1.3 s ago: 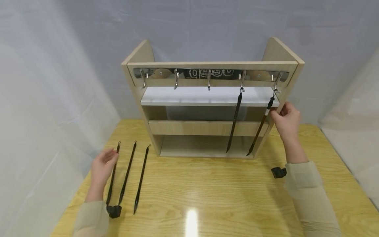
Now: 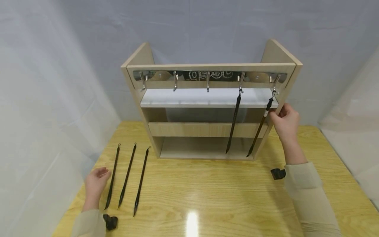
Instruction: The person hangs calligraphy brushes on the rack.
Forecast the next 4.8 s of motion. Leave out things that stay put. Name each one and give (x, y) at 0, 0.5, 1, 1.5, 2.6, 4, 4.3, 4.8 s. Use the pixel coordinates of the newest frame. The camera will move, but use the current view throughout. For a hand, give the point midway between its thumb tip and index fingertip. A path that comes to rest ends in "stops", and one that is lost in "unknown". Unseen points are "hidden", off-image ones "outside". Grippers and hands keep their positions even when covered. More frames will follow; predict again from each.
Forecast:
dark calligraphy brush: (113, 177) (113, 177) (113, 177) (114, 176) (109, 166) (114, 148) (118, 145) (126, 143)
left hand: (106, 168) (109, 171) (110, 173) (111, 174) (106, 167) (113, 152) (118, 151) (126, 150)

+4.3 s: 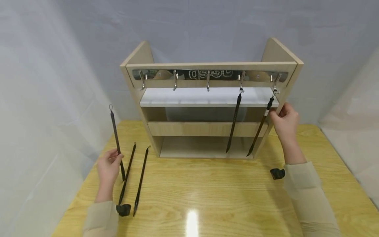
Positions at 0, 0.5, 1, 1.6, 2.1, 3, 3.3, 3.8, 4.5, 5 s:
dark calligraphy brush: (118, 145) (126, 143) (134, 139) (150, 136) (166, 134) (193, 132) (199, 131) (202, 130) stops
left hand: (118, 150) (125, 150) (134, 148) (149, 146) (164, 144) (188, 143) (194, 143) (197, 141) (197, 141) (198, 138)

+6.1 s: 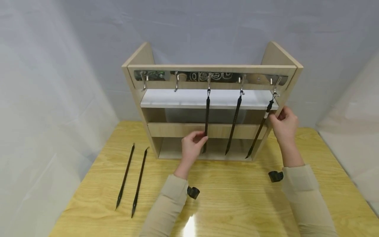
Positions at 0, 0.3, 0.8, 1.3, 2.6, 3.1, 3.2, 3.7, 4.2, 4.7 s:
left hand: (201, 134) (201, 135) (201, 134) (195, 135) (152, 149) (137, 154) (135, 155) (125, 159) (121, 162) (122, 167)

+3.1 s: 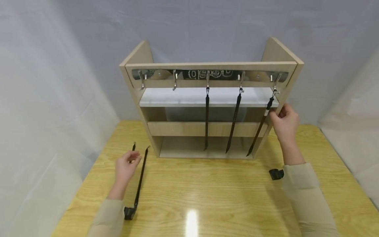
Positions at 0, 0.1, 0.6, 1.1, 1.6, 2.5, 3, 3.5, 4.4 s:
left hand: (137, 153) (135, 154) (126, 158) (122, 161) (123, 166) (126, 171) (126, 171) (125, 172) (121, 167)

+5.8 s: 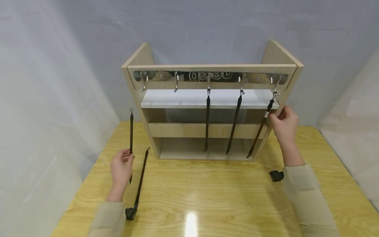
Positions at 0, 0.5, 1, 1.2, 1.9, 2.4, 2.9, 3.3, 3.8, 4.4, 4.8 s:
dark calligraphy brush: (131, 148) (132, 145) (137, 143) (140, 142) (154, 138) (162, 133) (169, 130) (172, 130) stops
left hand: (128, 151) (131, 149) (137, 148) (140, 148) (152, 143) (161, 140) (167, 138) (170, 138) stops

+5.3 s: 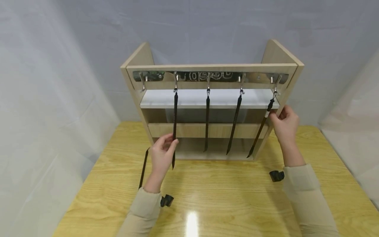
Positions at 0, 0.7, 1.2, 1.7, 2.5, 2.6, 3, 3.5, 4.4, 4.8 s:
dark calligraphy brush: (175, 130) (178, 125) (179, 123) stops
left hand: (172, 137) (176, 132) (177, 130) (178, 130) (178, 129) (178, 129) (177, 129) (176, 132) (162, 141) (151, 146)

